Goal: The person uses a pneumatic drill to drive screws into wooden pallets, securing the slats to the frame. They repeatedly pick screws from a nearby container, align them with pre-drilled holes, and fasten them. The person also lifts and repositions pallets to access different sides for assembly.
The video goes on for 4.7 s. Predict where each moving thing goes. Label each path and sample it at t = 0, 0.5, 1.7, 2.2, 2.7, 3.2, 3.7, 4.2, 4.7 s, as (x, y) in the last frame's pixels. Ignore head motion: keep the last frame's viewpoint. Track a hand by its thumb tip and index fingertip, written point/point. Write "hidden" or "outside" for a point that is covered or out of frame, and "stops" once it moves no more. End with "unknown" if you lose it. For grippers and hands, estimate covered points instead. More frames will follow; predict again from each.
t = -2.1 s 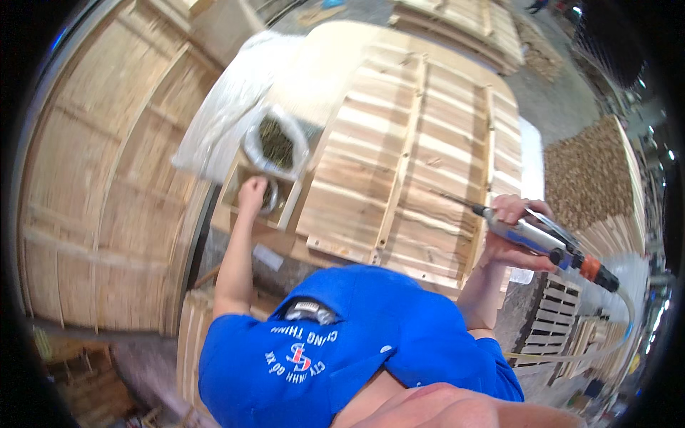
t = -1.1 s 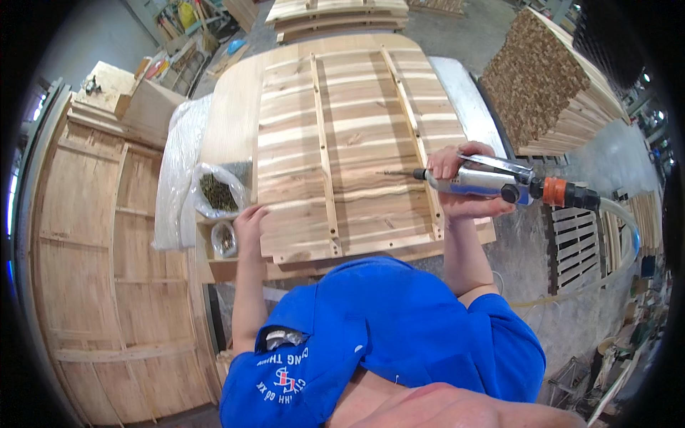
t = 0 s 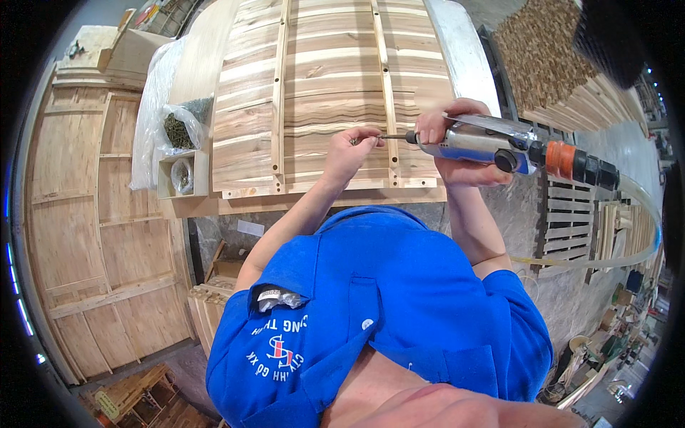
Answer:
silver pneumatic screwdriver: (487, 147) (440, 122) (425, 123) (453, 128) (510, 145) (506, 158) (393, 115) (217, 129) (169, 156)
handful of brass screws: (354, 141) hidden (365, 141) (361, 152) (358, 146) (356, 143) (299, 145) (221, 157) (194, 165)
left hand: (376, 138)/(381, 132) (397, 167)/(402, 151) (368, 124)/(372, 123) (356, 134)/(365, 132) (354, 128)/(362, 128) (347, 117)/(356, 125) (294, 120)/(297, 128) (214, 137)/(220, 139) (185, 146)/(190, 152)
right hand: (513, 192)/(447, 102) (439, 134)/(416, 108) (418, 134)/(402, 122) (454, 159)/(412, 107) (529, 195)/(460, 102) (524, 209)/(461, 114) (424, 162)/(342, 86) (235, 168)/(199, 107) (191, 191)/(155, 137)

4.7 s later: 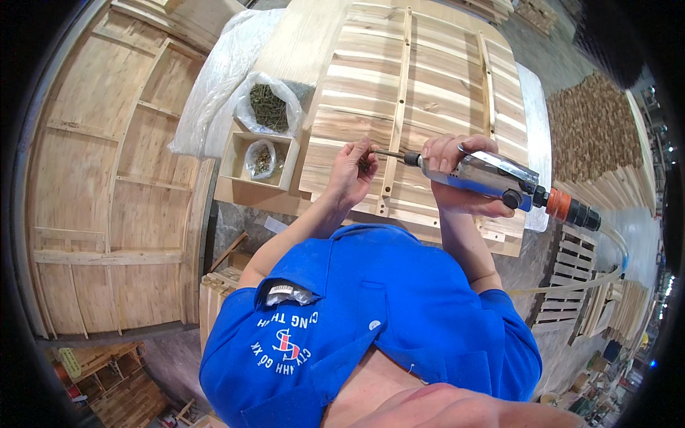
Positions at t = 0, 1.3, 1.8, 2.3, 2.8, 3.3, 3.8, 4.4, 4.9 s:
silver pneumatic screwdriver: (495, 181) (491, 166) (484, 180) (476, 177) (471, 173) (467, 171) (436, 177) (423, 151) (413, 154)
left hand: (363, 138)/(362, 146) (265, 148)/(263, 150) (358, 154)/(360, 152) (373, 154)/(378, 152) (371, 156)/(377, 152) (375, 159)/(380, 157) (382, 169)/(388, 166) (384, 184)/(393, 178) (394, 164)/(391, 127)
right hand: (512, 227)/(470, 144) (502, 210)/(463, 126) (497, 233)/(458, 141) (484, 221)/(449, 140) (480, 215)/(443, 137) (476, 207)/(436, 138) (413, 188)/(405, 149) (413, 164)/(402, 141) (403, 167)/(395, 150)

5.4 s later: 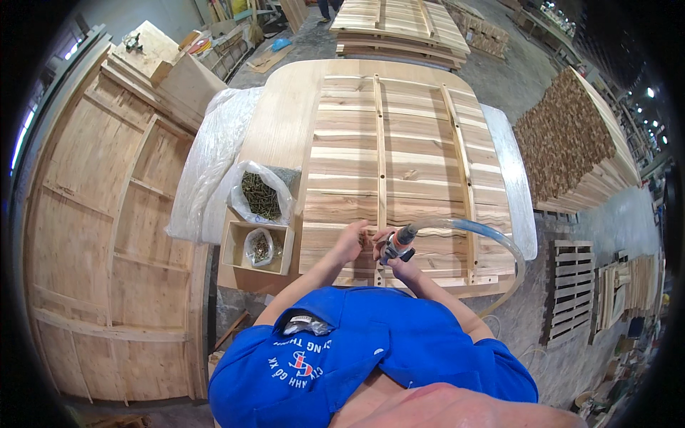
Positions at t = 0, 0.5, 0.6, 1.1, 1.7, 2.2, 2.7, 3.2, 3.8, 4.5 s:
silver pneumatic screwdriver: (395, 245) (409, 245) (422, 249) (458, 276) (472, 288) (469, 288) (462, 280) (472, 260) (473, 241) (468, 211)
handful of brass screws: hidden (347, 249) (350, 249) (356, 253) (358, 257) (351, 255) (348, 269) hidden hidden hidden
left hand: (365, 225)/(368, 219) (354, 235)/(355, 231) (358, 236)/(358, 231) (364, 239)/(367, 238) (366, 236)/(372, 241) (354, 234)/(357, 246) (353, 246)/(363, 245) (265, 251)/(262, 249) (266, 243)/(263, 244) (362, 202)/(365, 202)
right hand: (387, 263)/(377, 239) (403, 264)/(389, 235) (418, 272)/(397, 231) (465, 314)/(429, 248) (482, 328)/(447, 261) (483, 328)/(444, 263) (480, 319)/(444, 249) (494, 301)/(460, 231) (495, 281)/(461, 212) (486, 253)/(449, 187)

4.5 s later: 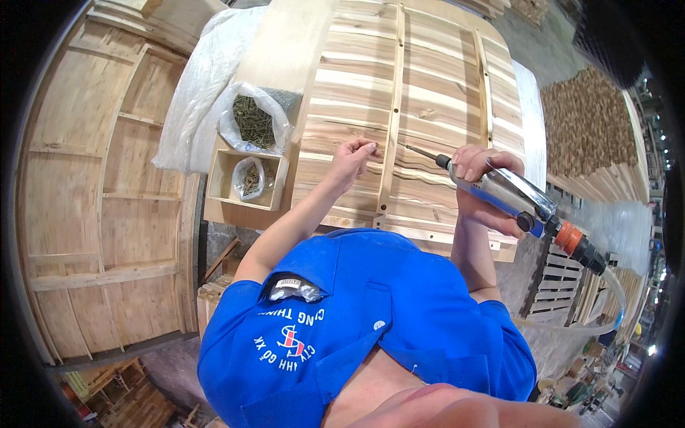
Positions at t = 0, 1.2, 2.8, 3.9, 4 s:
silver pneumatic screwdriver: (513, 197) (501, 144) (424, 52) (455, 96) (462, 105)
handful of brass screws: hidden hidden (396, 129) (347, 185) (349, 180)
left hand: (371, 144)/(374, 145) (386, 122)/(391, 129) (399, 114)/(406, 116) (356, 162)/(361, 165) (357, 157)/(362, 161)
right hand: (520, 253)/(496, 159) (513, 190)/(479, 114) (416, 55)/(407, 49) (456, 106)/(431, 75) (470, 117)/(436, 79)

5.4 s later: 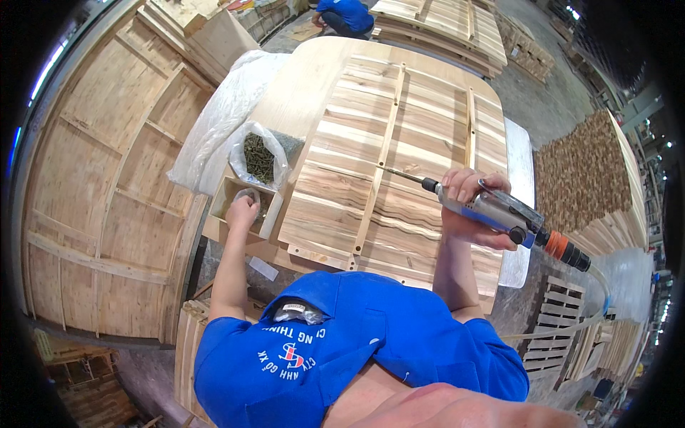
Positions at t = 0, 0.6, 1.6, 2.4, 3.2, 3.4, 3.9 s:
silver pneumatic screwdriver: (503, 215) (507, 211) (508, 210) (473, 148) (483, 120) (487, 121) (493, 122)
left hand: (257, 201)/(253, 202) (232, 188)/(241, 190) (251, 209)/(247, 208) (344, 141)/(344, 140) (393, 107)/(392, 108) (408, 111)/(410, 109) (411, 111)/(412, 113)
right hand: (513, 261)/(490, 180) (517, 256)/(493, 177) (519, 253)/(494, 177) (489, 190)/(458, 124) (493, 149)/(478, 101) (498, 147)/(483, 104) (505, 145)/(488, 105)

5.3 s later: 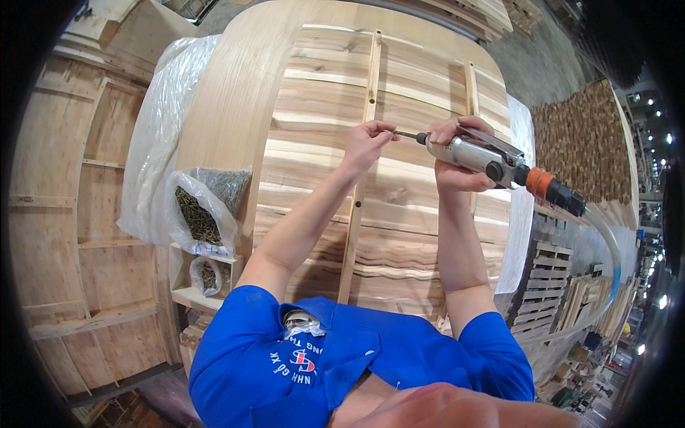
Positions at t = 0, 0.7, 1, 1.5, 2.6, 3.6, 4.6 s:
silver pneumatic screwdriver: (481, 157) (408, 48) (393, 43) (414, 65) outside outside (524, 389)
handful of brass screws: hidden hidden (342, 136) (334, 190) (312, 375) hidden hidden
left hand: (391, 131)/(394, 126) (372, 113)/(372, 97) (341, 124)/(343, 118) (336, 171)/(339, 166) (308, 359)/(320, 368) (214, 311)/(210, 308) (293, 235)/(295, 222)
right hand: (493, 185)/(466, 115) (403, 45)/(390, 41) (388, 40)/(377, 43) (402, 69)/(391, 55) outside outside (510, 412)/(528, 363)

